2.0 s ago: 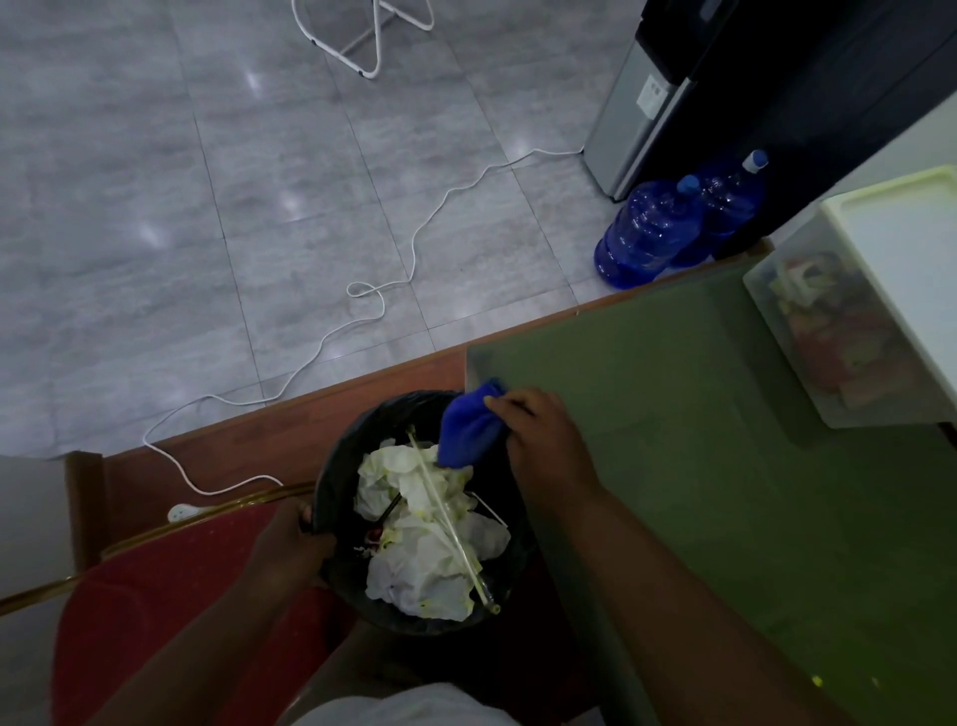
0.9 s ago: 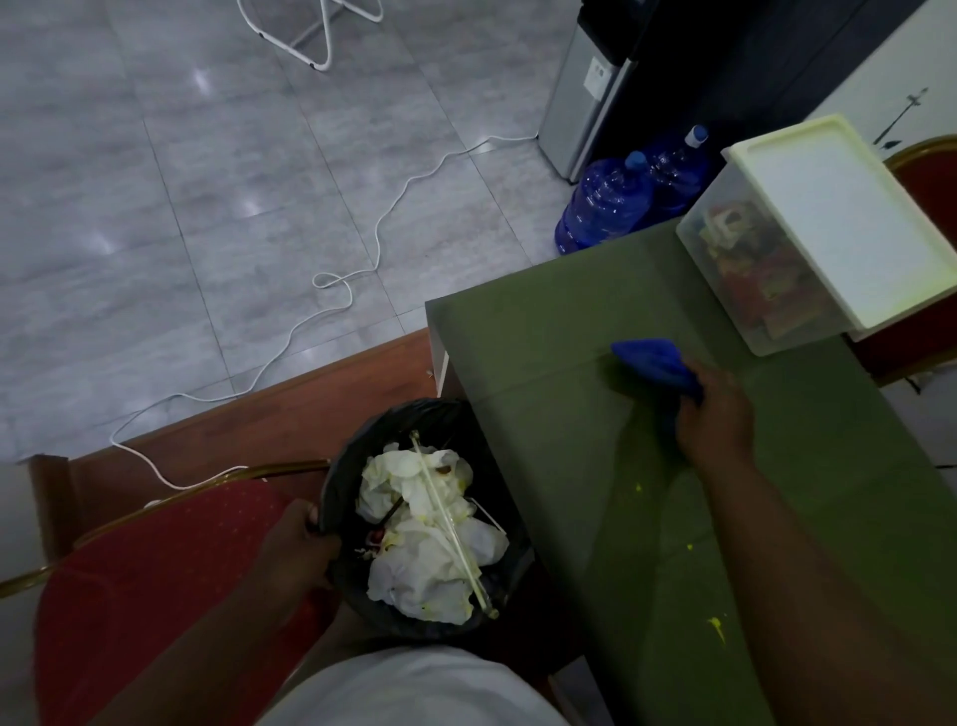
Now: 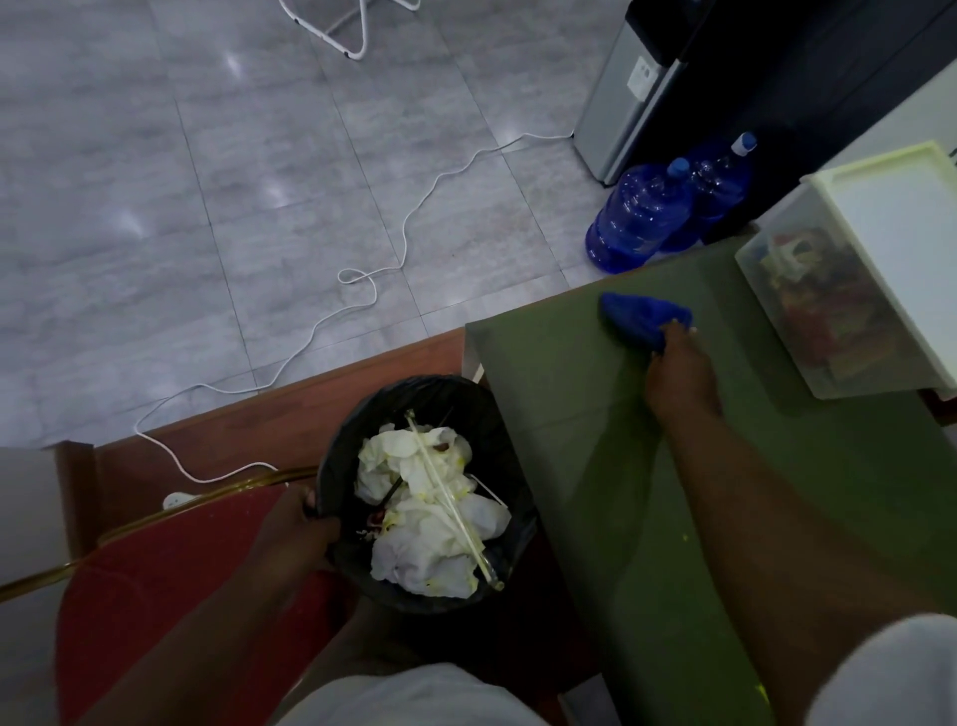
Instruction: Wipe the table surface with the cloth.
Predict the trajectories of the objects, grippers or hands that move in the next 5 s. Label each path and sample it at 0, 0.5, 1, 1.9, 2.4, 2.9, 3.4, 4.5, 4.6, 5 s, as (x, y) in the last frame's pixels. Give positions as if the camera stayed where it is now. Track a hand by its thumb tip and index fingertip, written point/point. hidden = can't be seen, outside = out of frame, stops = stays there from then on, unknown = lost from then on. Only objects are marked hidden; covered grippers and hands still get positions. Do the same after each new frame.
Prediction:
blue cleaning cloth: (646, 320) (523, 380) (583, 425) (614, 388) (620, 397) stops
black waste bin with crumpled paper: (428, 494) (427, 490) (447, 549) (414, 499) (337, 451) (357, 379) (369, 386) (369, 395) stops
left hand: (333, 535)/(334, 514) (330, 529)/(331, 509) (345, 585)/(337, 568) (316, 552)/(315, 541) (234, 508)/(226, 487) (297, 401)/(307, 386) (327, 400)/(325, 392) (311, 390)/(299, 383) (295, 381)/(284, 374) (320, 402)/(312, 381)
right hand: (663, 350)/(662, 334) (567, 392)/(553, 360) (609, 462)/(605, 428) (582, 437)/(603, 387) (421, 421)/(428, 407) (412, 369)/(414, 367) (413, 375)/(414, 378) (408, 364)/(431, 360) (402, 358)/(427, 352) (424, 396)/(446, 372)

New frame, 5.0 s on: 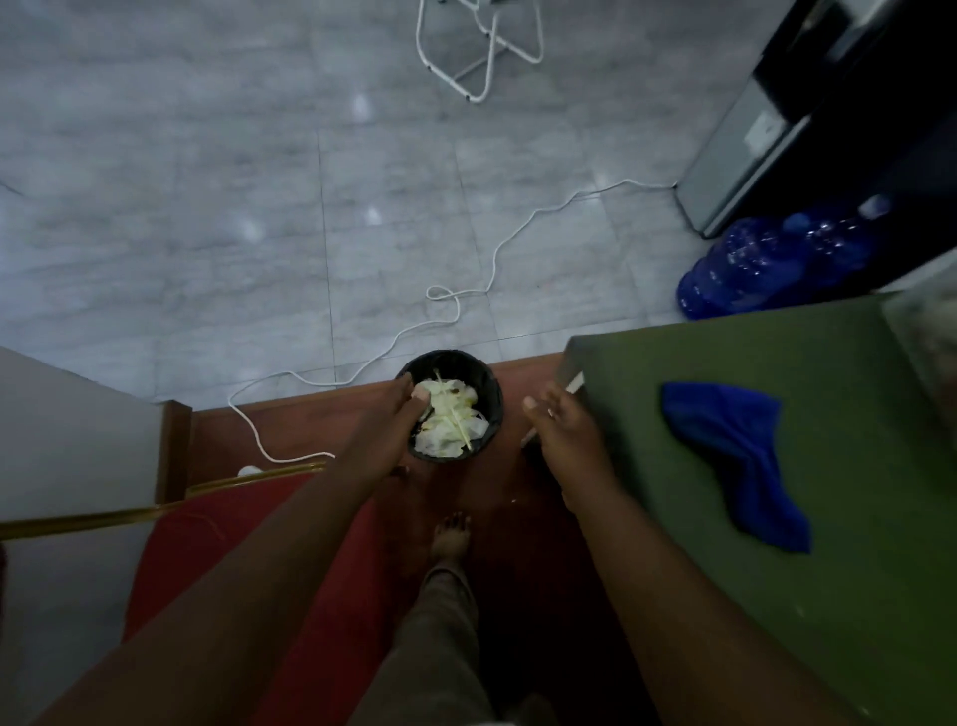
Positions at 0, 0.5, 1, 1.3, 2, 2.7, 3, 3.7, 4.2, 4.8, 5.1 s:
blue cleaning cloth: (742, 449) (742, 449) (696, 413) (735, 419) (880, 562) outside (708, 614) (720, 702) outside outside outside
left hand: (426, 386)/(418, 367) (641, 530)/(635, 484) (733, 409)/(692, 365) (717, 424)/(692, 379) (699, 438)/(679, 384) (805, 564)/(799, 506) (800, 560)/(798, 504) (892, 666)/(870, 593) (883, 721)/(883, 643) (880, 722)/(884, 646) (876, 724)/(878, 645)
right hand: (525, 400)/(547, 382) (750, 566)/(762, 533) (743, 444)/(765, 405) (774, 451)/(778, 414) (934, 618)/(949, 581) outside (784, 690)/(781, 638) outside/(774, 717) outside outside outside

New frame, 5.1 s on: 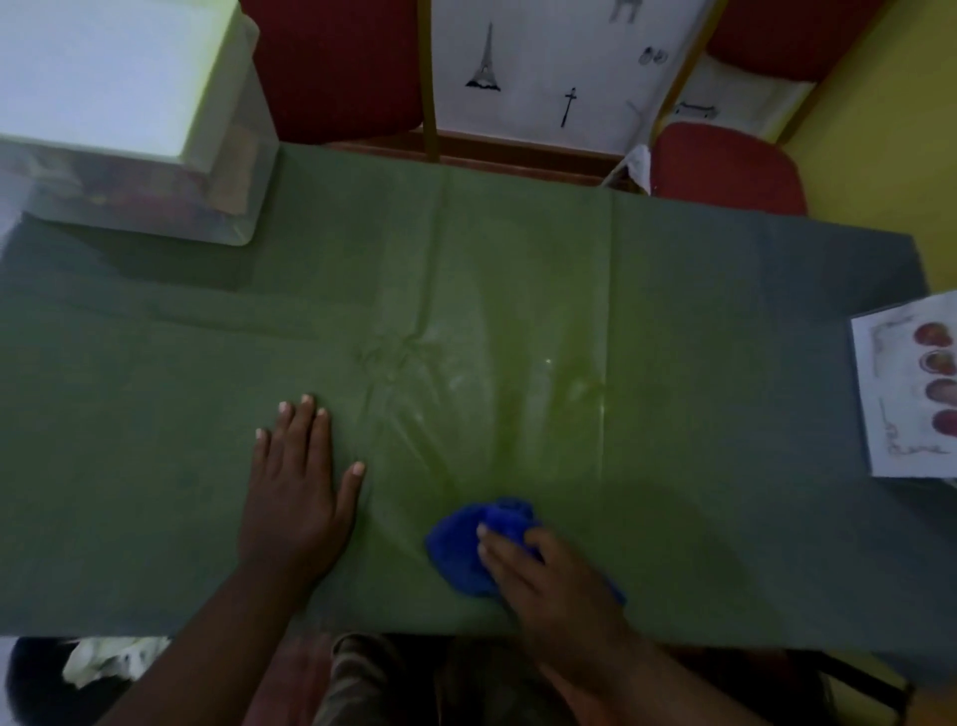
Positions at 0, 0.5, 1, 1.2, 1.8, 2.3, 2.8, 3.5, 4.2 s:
blue cleaning cloth: (487, 548) (495, 389) (507, 360) (394, 457) (285, 360) (359, 215) (613, 287) (783, 404) (750, 303)
left hand: (355, 464)/(320, 417) (355, 470)/(320, 424) (355, 472)/(321, 421) (341, 457)/(324, 424) (265, 374)/(236, 335) (280, 376)/(235, 331) (348, 405)/(307, 349) (479, 459)/(439, 415) (563, 420)/(518, 392)
right hand: (502, 565)/(484, 538) (494, 413)/(486, 389) (476, 406)/(502, 402) (396, 488)/(389, 474) (281, 400)/(274, 385) (347, 258)/(377, 248) (593, 327)/(590, 294) (760, 436)/(762, 410) (734, 328)/(732, 313)

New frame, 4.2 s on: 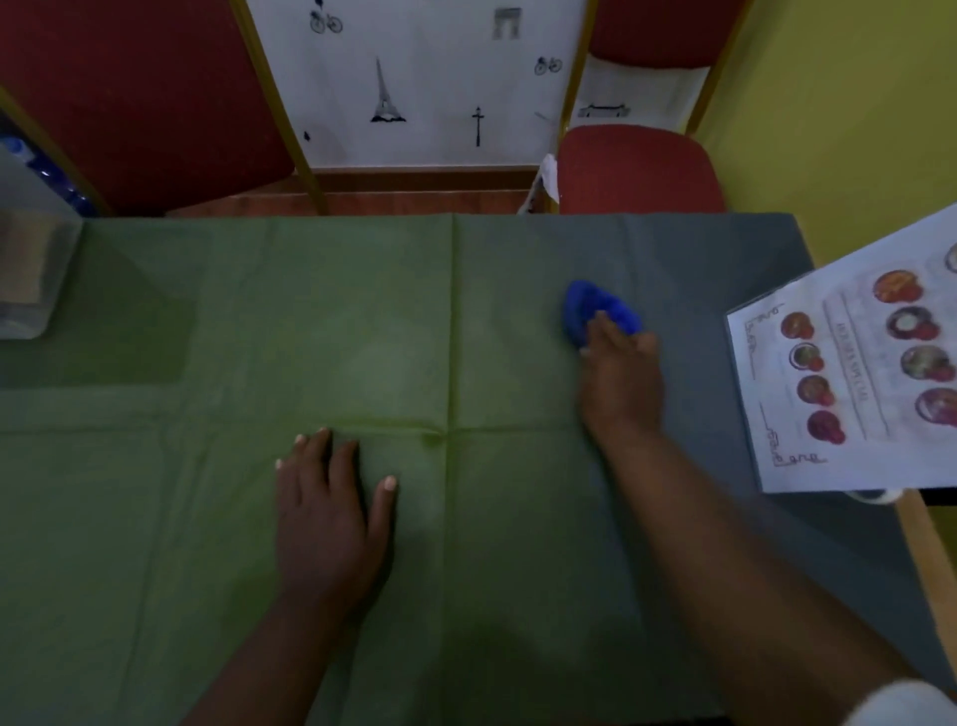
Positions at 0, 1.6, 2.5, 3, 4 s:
blue cleaning cloth: (598, 314) (517, 564) (554, 600) (738, 675) outside
left hand: (385, 481)/(346, 453) (492, 552)/(476, 507) (551, 600)/(545, 578) (768, 645)/(784, 614) outside
right hand: (584, 344)/(585, 326) (500, 613)/(482, 570) (600, 615)/(621, 608) (802, 694)/(740, 624) outside

